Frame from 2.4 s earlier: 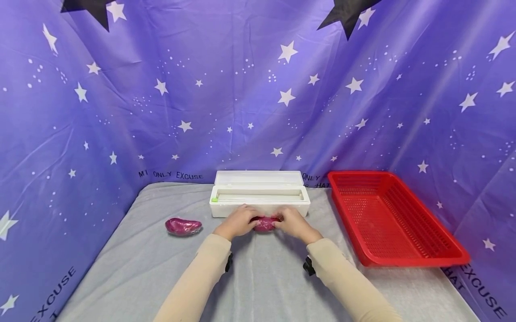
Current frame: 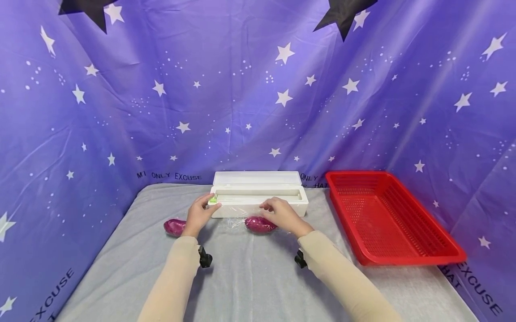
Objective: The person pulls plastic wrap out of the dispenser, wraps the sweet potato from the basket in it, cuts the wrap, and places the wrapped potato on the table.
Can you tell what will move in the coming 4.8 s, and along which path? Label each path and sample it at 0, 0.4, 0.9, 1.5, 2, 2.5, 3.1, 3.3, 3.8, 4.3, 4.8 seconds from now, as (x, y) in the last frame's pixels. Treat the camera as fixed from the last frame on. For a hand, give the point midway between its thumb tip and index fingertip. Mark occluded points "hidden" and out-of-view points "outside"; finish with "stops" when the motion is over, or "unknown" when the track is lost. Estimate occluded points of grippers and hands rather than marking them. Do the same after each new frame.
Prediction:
green sliding cutter: (213, 200) (213, 200) (213, 200) (212, 201) (216, 200) (218, 201) (220, 201) (220, 201) (231, 201) (231, 201) (235, 201)
right hand: (263, 211) (240, 204) (223, 199) (217, 201) (223, 201) (226, 200) (227, 201) (228, 201) (237, 201) (236, 201) (241, 201)

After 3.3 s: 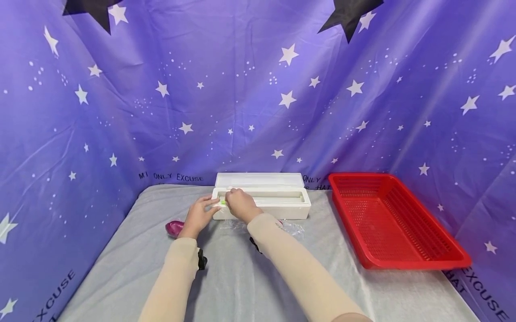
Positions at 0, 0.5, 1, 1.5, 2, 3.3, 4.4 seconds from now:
green sliding cutter: (223, 202) (233, 202) (233, 202) (237, 203) (243, 203) (265, 202) (286, 202)
right hand: (230, 202) (239, 202) (239, 202) (243, 203) (249, 203) (271, 203) (293, 203)

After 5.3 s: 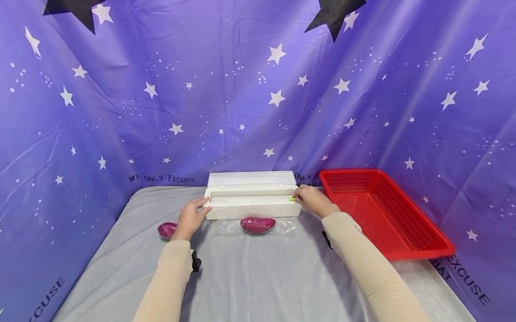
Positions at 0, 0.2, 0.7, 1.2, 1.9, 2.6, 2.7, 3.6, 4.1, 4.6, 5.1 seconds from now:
purple sweet potato: (257, 224) (257, 224) (257, 224) (257, 224) (257, 224) (258, 225) (258, 225) (260, 229) (260, 239) (258, 245) (259, 246)
clear plastic wrap sheet: (257, 224) (257, 224) (257, 224) (257, 224) (257, 224) (258, 224) (258, 224) (260, 227) (259, 235) (258, 242) (259, 244)
left hand: (212, 203) (213, 202) (213, 202) (211, 203) (239, 215) (252, 227) (252, 227) (255, 232) (254, 239) (253, 244) (252, 244)
right hand: (299, 200) (301, 199) (305, 200) (305, 198) (286, 213) (271, 227) (270, 227) (271, 230) (272, 241) (271, 247) (271, 249)

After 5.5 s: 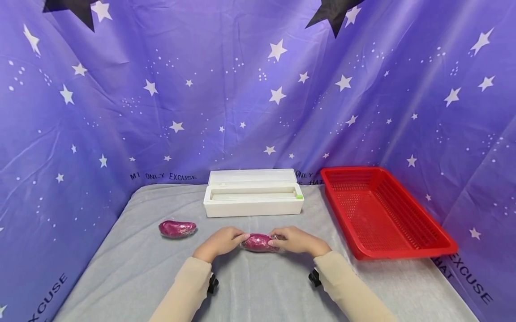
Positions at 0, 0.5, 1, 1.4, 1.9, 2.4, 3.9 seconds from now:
left hand: (252, 239) (252, 234) (253, 229) (256, 226) (256, 237) (257, 235) (262, 257)
right hand: (273, 244) (272, 233) (267, 229) (266, 230) (266, 231) (263, 235) (267, 237)

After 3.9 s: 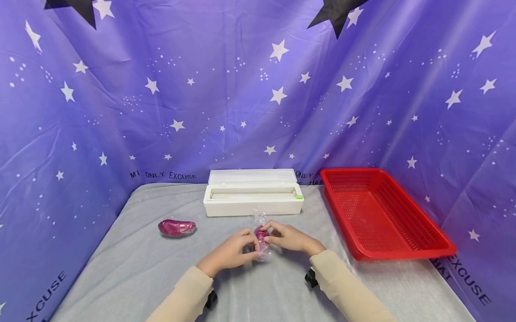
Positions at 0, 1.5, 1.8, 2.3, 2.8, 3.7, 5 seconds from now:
left hand: (262, 257) (262, 241) (263, 240) (262, 239) (262, 238) (262, 239) (261, 224)

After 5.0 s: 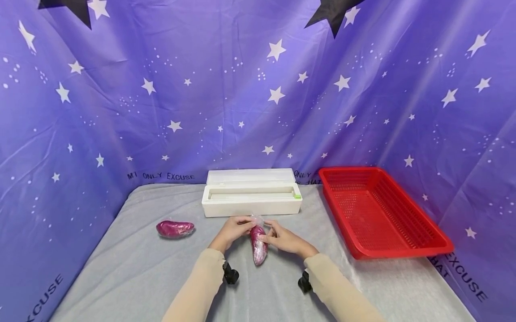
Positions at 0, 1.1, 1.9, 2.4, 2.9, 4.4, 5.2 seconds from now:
left hand: (259, 224) (263, 241) (258, 247) (260, 245) (264, 242) (260, 236) (258, 241)
right hand: (265, 231) (262, 234) (261, 238) (261, 239) (265, 241) (269, 238) (270, 240)

